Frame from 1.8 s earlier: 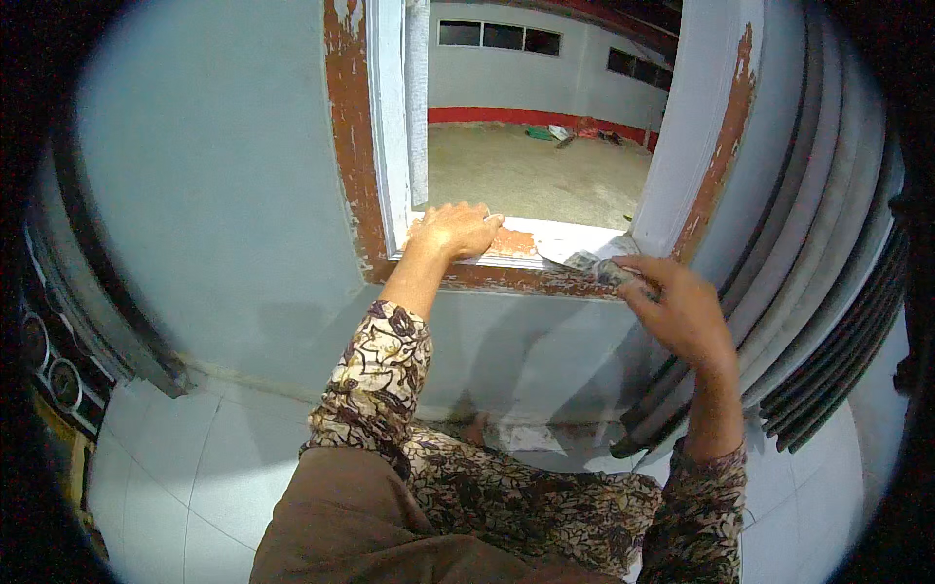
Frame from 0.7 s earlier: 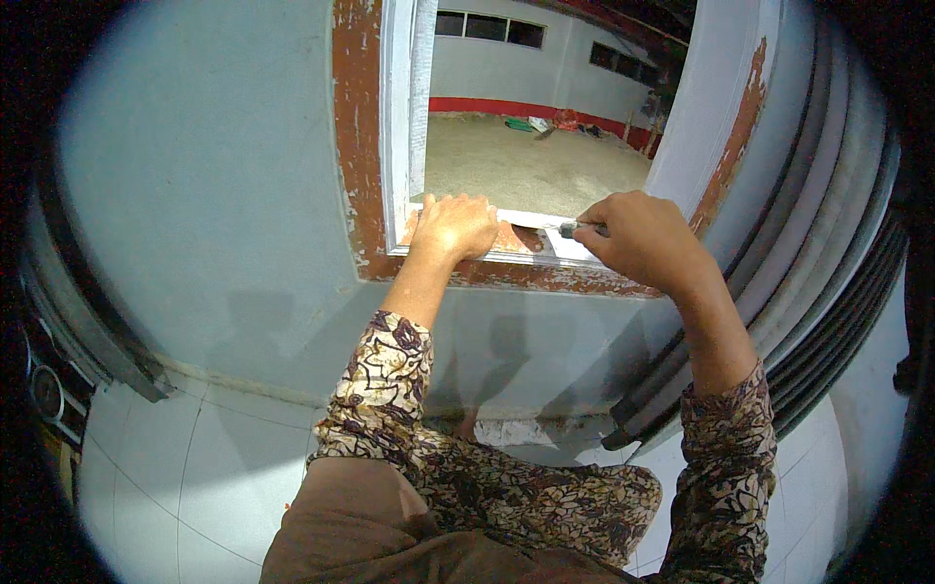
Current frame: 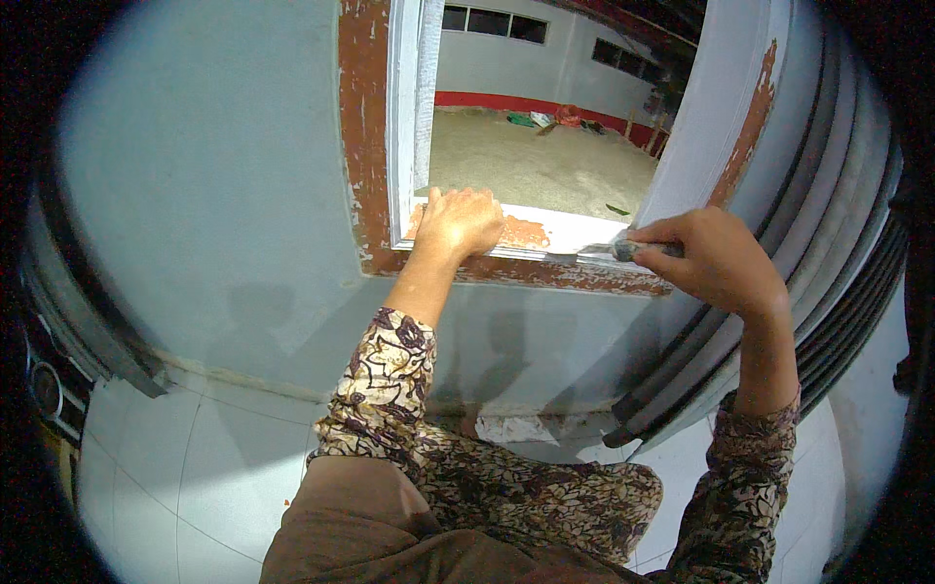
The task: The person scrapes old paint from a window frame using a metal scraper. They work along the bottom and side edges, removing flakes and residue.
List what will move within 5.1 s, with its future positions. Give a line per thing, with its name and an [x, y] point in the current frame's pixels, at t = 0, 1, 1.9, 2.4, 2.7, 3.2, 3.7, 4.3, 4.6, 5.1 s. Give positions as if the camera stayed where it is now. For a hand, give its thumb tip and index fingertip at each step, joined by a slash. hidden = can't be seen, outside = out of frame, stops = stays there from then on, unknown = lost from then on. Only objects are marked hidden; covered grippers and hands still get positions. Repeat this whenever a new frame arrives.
metal paint scraper with dark handle: [617, 251] [586, 247] [539, 220] [595, 186] [598, 192] [599, 192] [600, 192] [584, 201] stops
left hand: [486, 212]/[475, 218] [482, 204]/[472, 208] [480, 192]/[469, 193] [487, 197]/[471, 207] [485, 202]/[469, 216] [472, 190]/[470, 183] [459, 180]/[465, 176] [547, 242]/[546, 231] [460, 180]/[443, 152] [534, 113]/[512, 71]
right hand: [648, 254]/[650, 248] [608, 250]/[608, 241] [556, 226]/[562, 218] [607, 203]/[613, 193] [602, 210]/[616, 192] [607, 214]/[620, 198] [606, 218]/[620, 201] [590, 220]/[601, 214] stops

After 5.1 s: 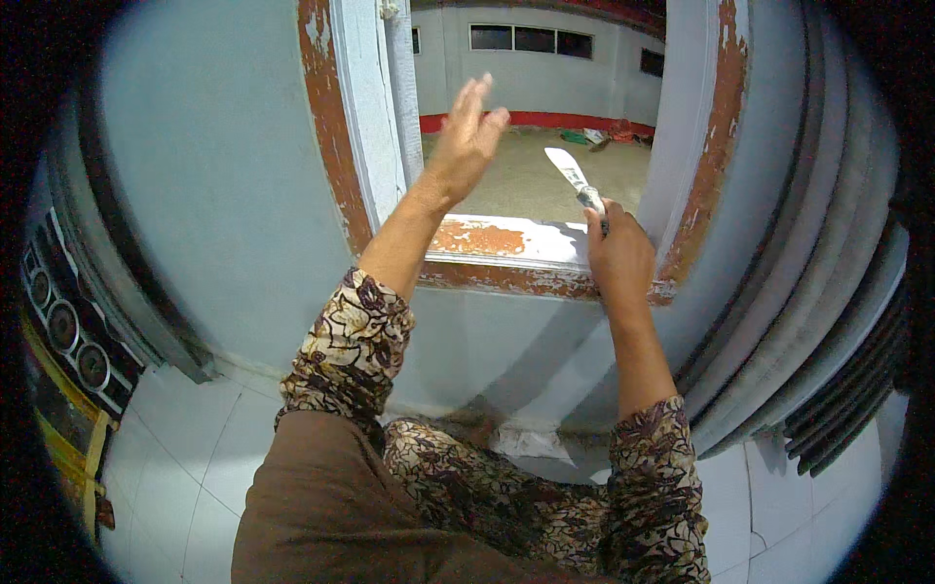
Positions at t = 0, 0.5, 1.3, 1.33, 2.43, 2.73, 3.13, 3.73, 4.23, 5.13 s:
metal paint scraper with dark handle: [586, 194] [589, 195] [600, 200] [600, 201] [578, 228] [557, 227] [550, 206] [646, 281] [600, 248] [599, 252]
left hand: [502, 116]/[485, 79] [490, 210]/[471, 216] [495, 215]/[487, 222] [495, 214]/[486, 221] [503, 213]/[475, 227] [531, 232]/[540, 223] [526, 221]/[528, 219] [652, 290]/[653, 257] [622, 271]/[611, 238] [627, 258]/[609, 240]
right hand: [590, 213]/[608, 209] [594, 213]/[611, 209] [606, 215]/[618, 211] [606, 215]/[619, 211] [603, 216]/[621, 221] [578, 211]/[597, 215] [587, 146]/[556, 158] [789, 232]/[751, 273] [679, 189]/[642, 230] [671, 168]/[633, 211]

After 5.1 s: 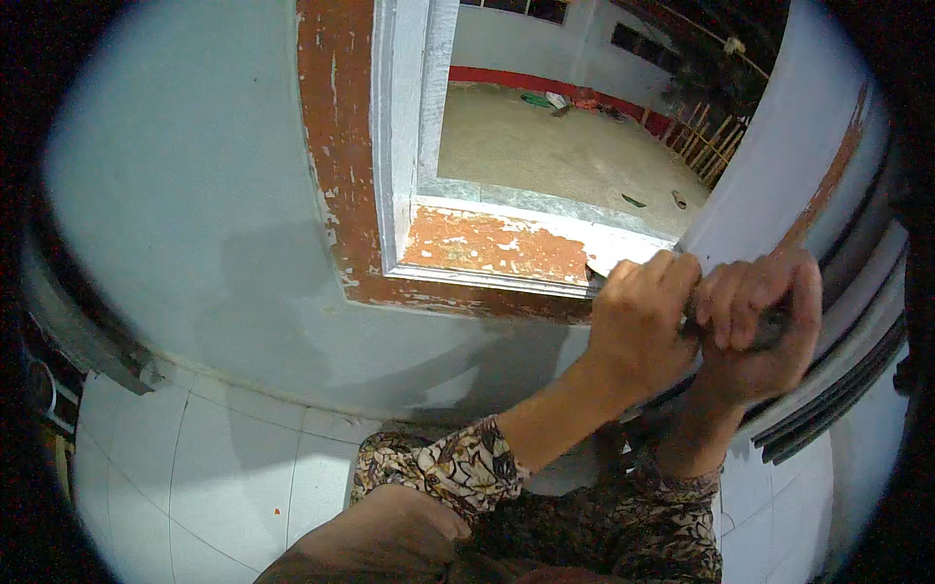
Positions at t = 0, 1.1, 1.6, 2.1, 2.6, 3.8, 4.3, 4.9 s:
metal paint scraper with dark handle: [690, 311] [706, 314] [699, 305] [695, 312] [681, 291] [695, 306] [684, 312] [659, 265]
left hand: [697, 309]/[686, 288] [701, 306]/[693, 285] [699, 302]/[690, 281] [697, 303]/[687, 287] [691, 291]/[678, 276] [690, 297]/[680, 279] [687, 304]/[674, 283] [666, 265]/[653, 246]
right hand: [814, 264]/[770, 298] [824, 261]/[783, 286] [827, 256]/[780, 271] [824, 274]/[782, 282] [807, 249]/[762, 263] [812, 252]/[770, 275] [806, 263]/[763, 283] [777, 214]/[732, 229]

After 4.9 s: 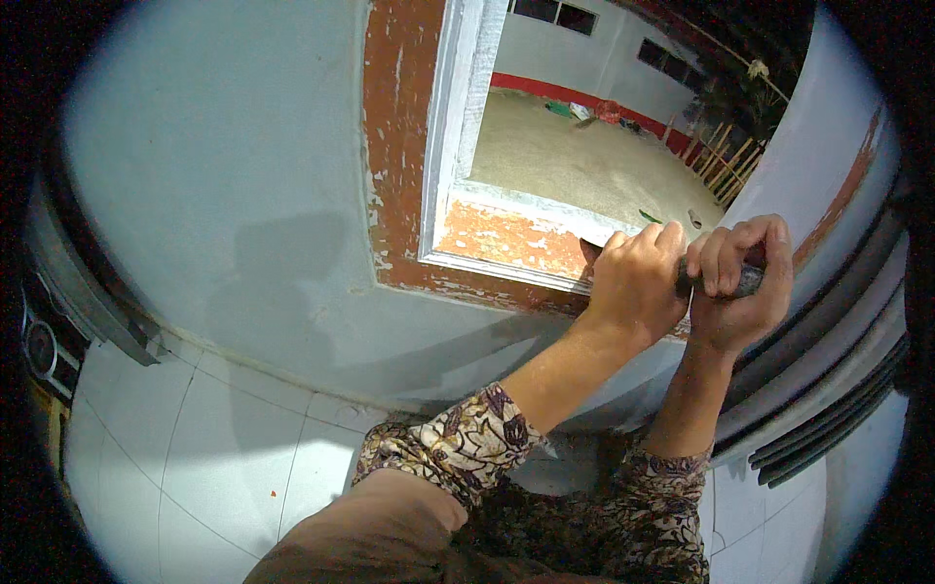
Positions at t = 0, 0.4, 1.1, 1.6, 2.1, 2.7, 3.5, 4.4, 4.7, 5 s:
metal paint scraper with dark handle: [681, 272] [691, 275] [718, 313] [722, 344] [713, 332] [716, 319] [715, 332] [702, 327] [694, 294] [687, 279]
left hand: [685, 274]/[674, 255] [687, 277]/[678, 260] [711, 312]/[708, 287] [715, 333]/[714, 312] [712, 329]/[711, 304] [710, 323]/[711, 295] [713, 335]/[712, 307] [702, 323]/[698, 301] [694, 298]/[686, 282] [687, 282]/[682, 264]
right hand: [790, 227]/[749, 239] [799, 230]/[761, 236] [822, 279]/[787, 290] [835, 315]/[798, 319] [826, 304]/[786, 312] [826, 291]/[791, 304] [831, 314]/[794, 325] [811, 292]/[770, 306] [795, 259]/[758, 274] [791, 241]/[752, 250]

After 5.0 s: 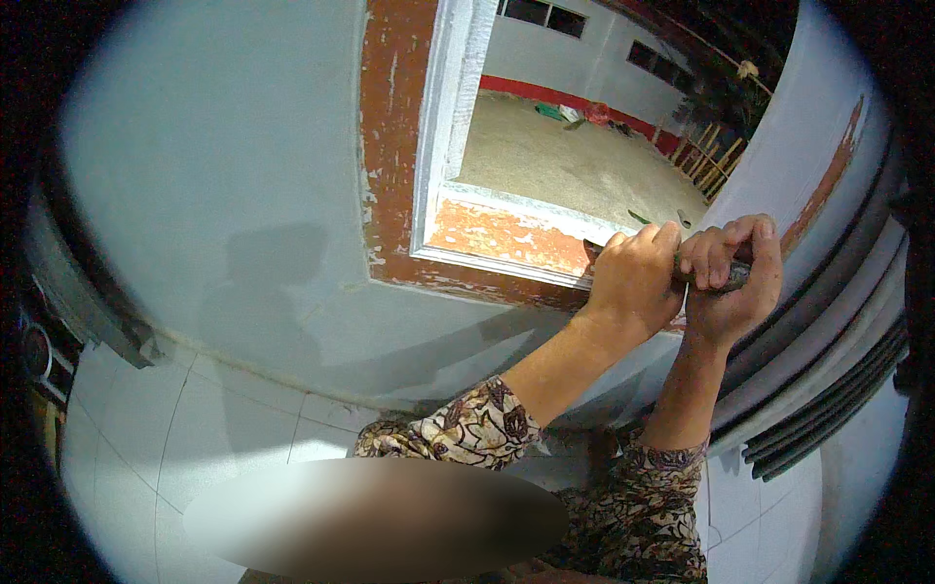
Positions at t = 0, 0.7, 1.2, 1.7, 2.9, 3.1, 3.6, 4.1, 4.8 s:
metal paint scraper with dark handle: [675, 266] [666, 278] [579, 256] [577, 273] [626, 292] [631, 281] [631, 284] [714, 276] [701, 287]
left hand: [676, 271]/[671, 253] [664, 276]/[655, 256] [612, 259]/[602, 248] [590, 254]/[563, 291] [636, 258]/[603, 296] [637, 246]/[611, 279] [643, 251]/[618, 281] [660, 271]/[653, 264] [695, 282]/[690, 268]
right hand: [775, 225]/[738, 235] [762, 229]/[725, 243] [579, 202]/[575, 223] [418, 284]/[457, 293] [504, 272]/[540, 293] [524, 239]/[551, 249] [561, 232]/[583, 240] [741, 243]/[727, 224] [781, 290]/[756, 281]

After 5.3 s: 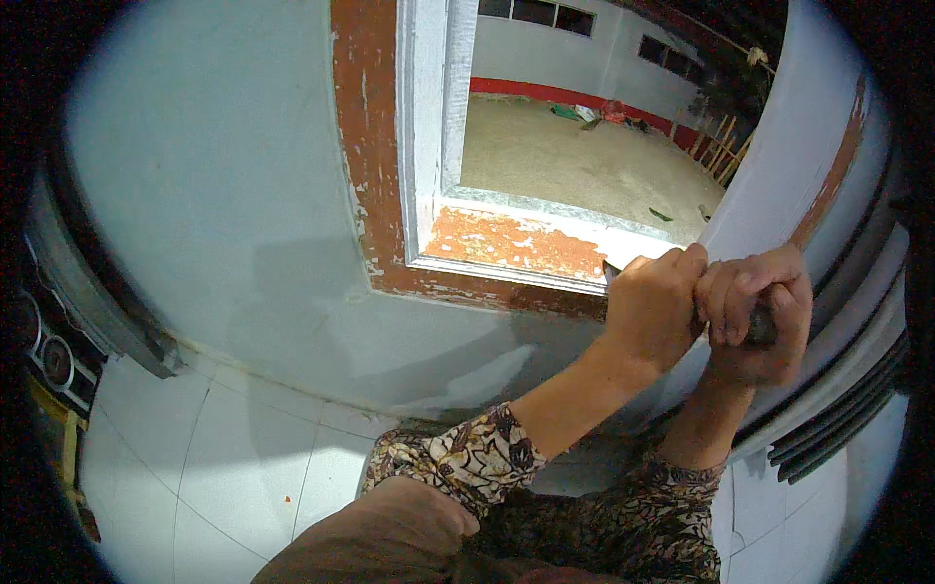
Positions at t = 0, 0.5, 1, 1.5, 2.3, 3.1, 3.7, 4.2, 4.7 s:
metal paint scraper with dark handle: [701, 302] [682, 257] [679, 269] [705, 310] [657, 269] [612, 241] [693, 294] [725, 294] [750, 320]
left hand: [700, 283]/[686, 271] [530, 199]/[519, 185] [526, 211]/[492, 222] [529, 213]/[492, 222] [525, 216]/[492, 226] [504, 217]/[497, 212] [512, 210]/[493, 211] [520, 210]/[499, 207] [516, 206]/[494, 203]
right hand: [778, 280]/[739, 271] [777, 257]/[749, 246] [767, 274]/[724, 271] [806, 333]/[761, 318] [739, 273]/[712, 263] [698, 232]/[662, 228] [782, 301]/[754, 284] [799, 296]/[773, 273] [824, 330]/[801, 318]

